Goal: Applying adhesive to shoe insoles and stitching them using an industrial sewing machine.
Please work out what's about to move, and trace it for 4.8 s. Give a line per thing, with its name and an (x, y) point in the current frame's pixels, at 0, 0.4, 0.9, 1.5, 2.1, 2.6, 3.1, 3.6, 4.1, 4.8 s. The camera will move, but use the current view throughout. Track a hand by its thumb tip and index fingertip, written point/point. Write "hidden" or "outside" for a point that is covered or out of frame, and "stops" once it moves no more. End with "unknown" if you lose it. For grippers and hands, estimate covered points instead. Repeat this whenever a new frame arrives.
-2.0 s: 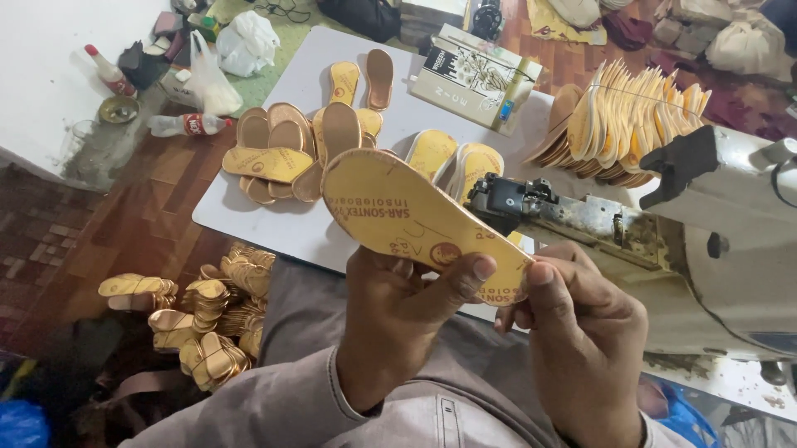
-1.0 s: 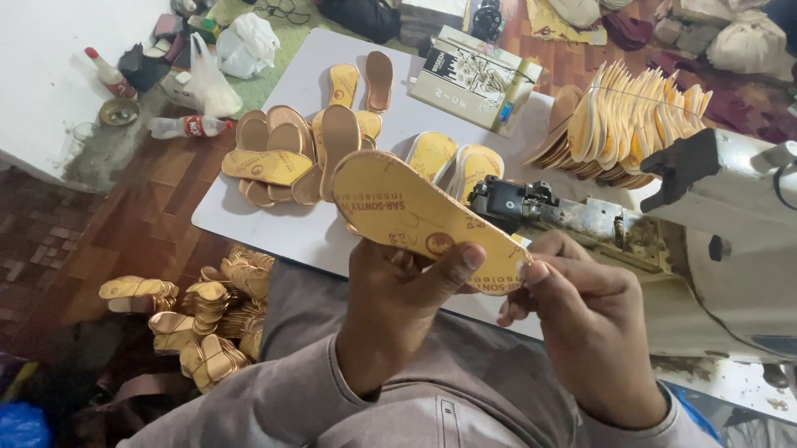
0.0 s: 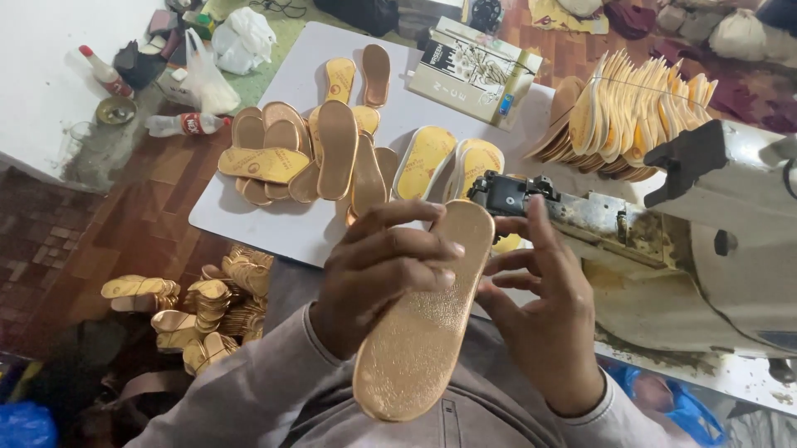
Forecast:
gold-edged insole with yellow printed back: (423, 311) (432, 326) (402, 185) (360, 66) (343, 149) stops
gold-edged insole marked 22: (375, 75) (375, 75) (375, 75) (375, 75) (375, 75) (383, 72) (426, 54) (475, 202) (463, 211) (437, 227)
left hand: (437, 298)/(437, 280) (442, 298)/(441, 311) (404, 185)/(401, 175) (352, 67)/(351, 73) (341, 124)/(337, 131) (391, 100)/(375, 83) (447, 96)/(440, 84) (515, 266)/(499, 231) (525, 276)/(507, 251) (512, 274)/(499, 251)
right hand: (477, 282)/(526, 208) (557, 271)/(530, 311) (526, 271)/(525, 270) (532, 275)/(518, 244) (479, 282)/(461, 280) (492, 274)/(463, 265) (531, 212)/(513, 193) (555, 271)/(511, 267) (545, 264)/(522, 313) (536, 264)/(519, 291)

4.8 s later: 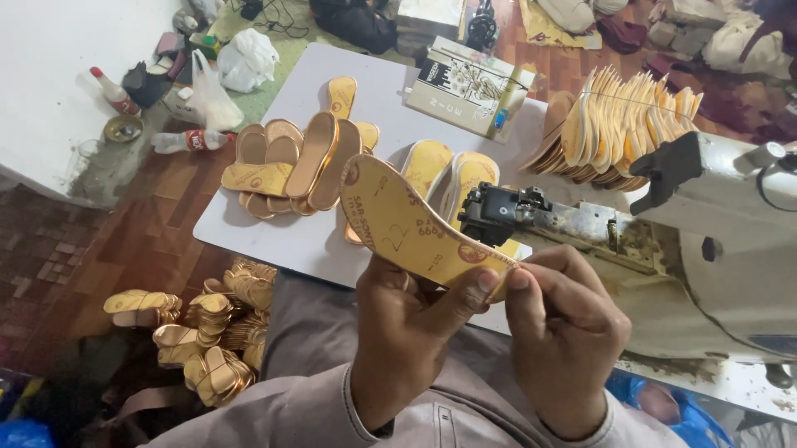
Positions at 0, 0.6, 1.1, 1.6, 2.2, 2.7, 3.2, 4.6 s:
gold-edged insole marked 22: (421, 233) (404, 188) (351, 133) (336, 149) stops
yellow insole with white border: (423, 171) (423, 171) (423, 171) (423, 171) (410, 184) (459, 270) (507, 286) (504, 211)
left hand: (493, 276)/(481, 255) (426, 233)/(423, 208) (349, 131)/(349, 128) (402, 190)/(393, 172) (434, 222)/(380, 161) (453, 259)/(459, 253) (504, 299)/(490, 279) (502, 194)/(492, 193)
right hand: (518, 266)/(504, 294) (523, 269)/(485, 272) (469, 313)/(479, 311) (469, 323)/(458, 318) (482, 298)/(481, 262) (513, 276)/(484, 288) (540, 318)/(511, 324) outside

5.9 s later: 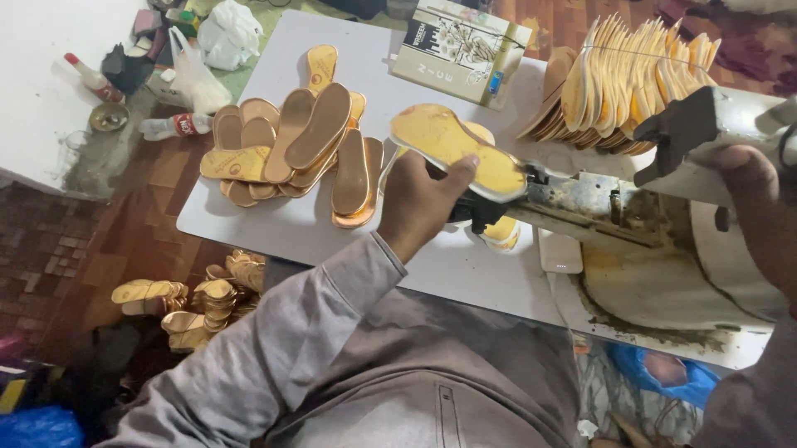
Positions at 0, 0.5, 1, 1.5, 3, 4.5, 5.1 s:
yellow insole with white border: (458, 152) (467, 159) (479, 183) (483, 220) (468, 159) (444, 103) (486, 262)
left hand: (473, 160)/(450, 185) (476, 164)/(370, 113) (504, 168)/(498, 170) (504, 212)/(461, 195) (483, 158)/(457, 92) (419, 78)/(422, 97) (362, 263)/(330, 325)
right hand: (742, 152)/(699, 162) (735, 146)/(707, 161) (720, 149)/(707, 157) (731, 152)/(707, 161) (725, 141)/(705, 161) outside (559, 276)/(564, 260)

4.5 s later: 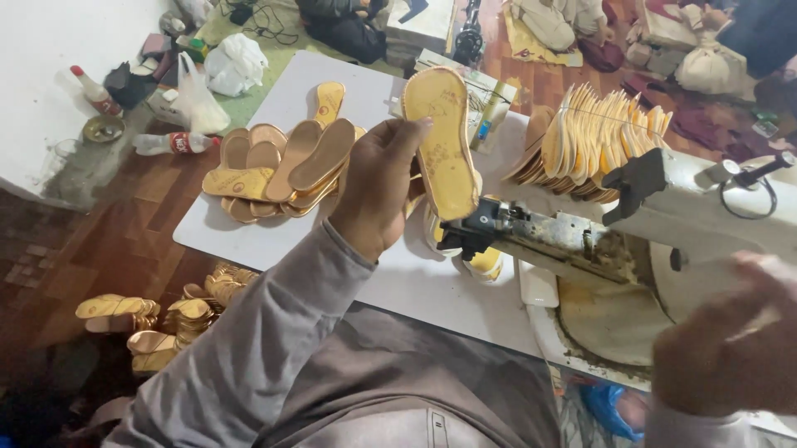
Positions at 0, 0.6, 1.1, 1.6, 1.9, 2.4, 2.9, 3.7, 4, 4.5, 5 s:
yellow insole with white border: (443, 143) (476, 281) (658, 362) (777, 447) (761, 437) (764, 435) (744, 425) (594, 363) (481, 328) (383, 297) (391, 252)
left hand: (424, 121)/(425, 136) (373, 267)/(338, 324) (697, 375)/(699, 341) outside (773, 427)/(776, 404) (768, 421)/(773, 403) (765, 413)/(763, 393) (642, 356)/(653, 354) (524, 317)/(538, 310) (419, 274)/(435, 255) (411, 246)/(409, 225)
right hand: (765, 287)/(742, 260) (538, 296)/(542, 283) (679, 378)/(704, 354) outside outside outside outside (655, 381)/(663, 367) (551, 337)/(552, 336) (449, 284)/(489, 298) (438, 279)/(433, 233)

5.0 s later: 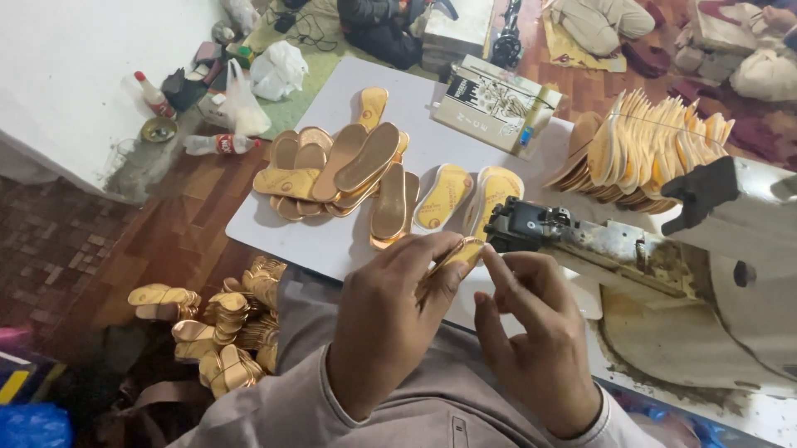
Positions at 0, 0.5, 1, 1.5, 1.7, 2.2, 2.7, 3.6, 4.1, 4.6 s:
yellow insole with white border: (446, 268) (455, 264) (446, 259) (437, 262) (413, 252) (422, 203) (427, 157) stops
yellow insole with white border: (443, 197) (443, 197) (443, 197) (443, 197) (443, 197) (443, 197) (455, 191) (466, 254) (492, 268) (508, 298)
left hand: (464, 262)/(461, 240) (472, 253)/(464, 231) (454, 247)/(447, 222) (437, 241)/(434, 215) (414, 222)/(416, 203) (410, 181)/(403, 183) (456, 206)/(439, 187) (464, 258)/(469, 240) (495, 273)/(498, 262) (507, 306)/(499, 282)
right hand: (485, 294)/(484, 248) (486, 300)/(499, 231) (491, 301)/(478, 235) (494, 288)/(482, 232) (505, 292)/(499, 249) (517, 308)/(504, 281) (524, 327)/(513, 301) (481, 302)/(498, 248) (522, 310)/(519, 272) (532, 328)/(493, 323)

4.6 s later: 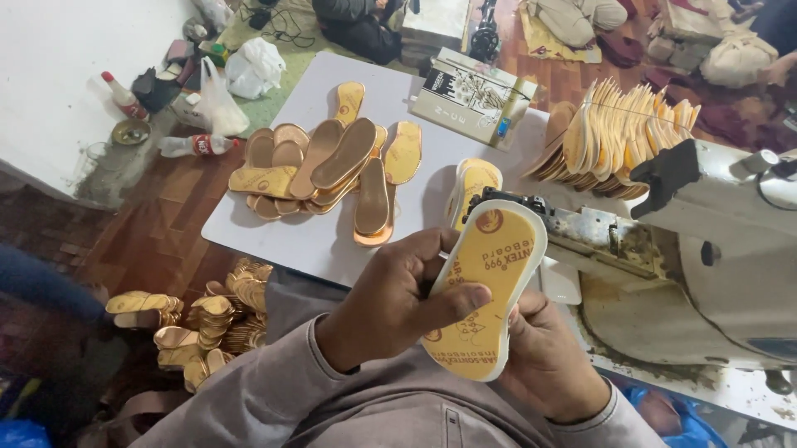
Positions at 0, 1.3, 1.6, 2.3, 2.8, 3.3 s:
yellow insole with white border: (483, 289) (527, 214) (536, 209) (522, 187) (488, 182) (491, 192)
left hand: (482, 297)/(475, 273) (499, 209)/(482, 195) (505, 209)/(487, 200) (510, 187)/(474, 198) (488, 189)/(473, 218) (504, 194)/(502, 153)
right hand: (509, 317)/(471, 314) (795, 203)/outside (680, 199)/(784, 123) (689, 180)/(777, 108) (706, 171)/(744, 132) (696, 176)/(755, 117)

